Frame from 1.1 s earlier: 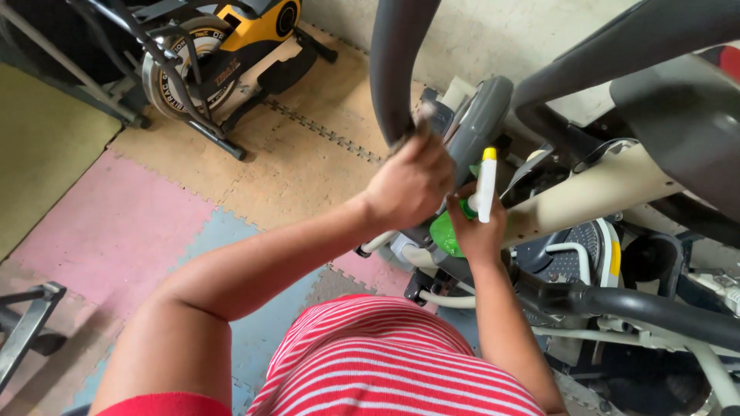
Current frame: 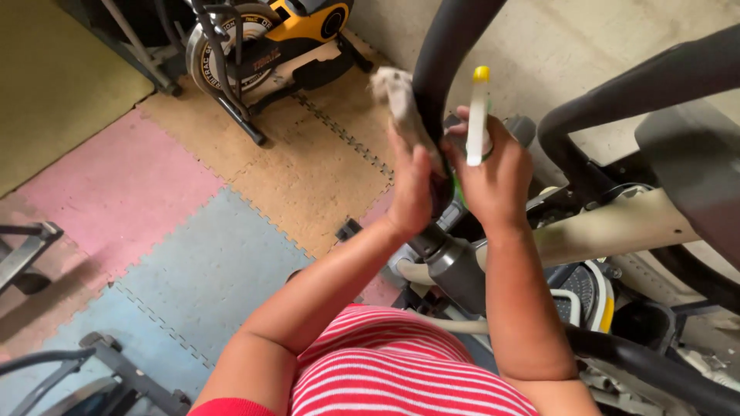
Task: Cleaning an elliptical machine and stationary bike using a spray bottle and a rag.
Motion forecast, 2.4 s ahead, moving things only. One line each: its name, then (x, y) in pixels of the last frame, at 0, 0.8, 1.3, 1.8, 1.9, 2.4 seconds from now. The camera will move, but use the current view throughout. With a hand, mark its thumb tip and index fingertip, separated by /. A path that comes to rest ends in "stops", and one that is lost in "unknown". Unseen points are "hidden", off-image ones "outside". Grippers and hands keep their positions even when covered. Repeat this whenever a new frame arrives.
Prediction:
green spray bottle with white trigger: (473, 144) (514, 87) (507, 99) (485, 103) (495, 100) (515, 71)
grey-beige rag: (402, 110) outside (475, 13) outside outside outside
left hand: (411, 137)/(430, 103) outside outside outside outside outside
right hand: (450, 142)/(461, 111) (487, 49)/(516, 36) (490, 78)/(511, 63) (496, 54)/(534, 39) (503, 59)/(530, 46) (508, 33)/(528, 16)

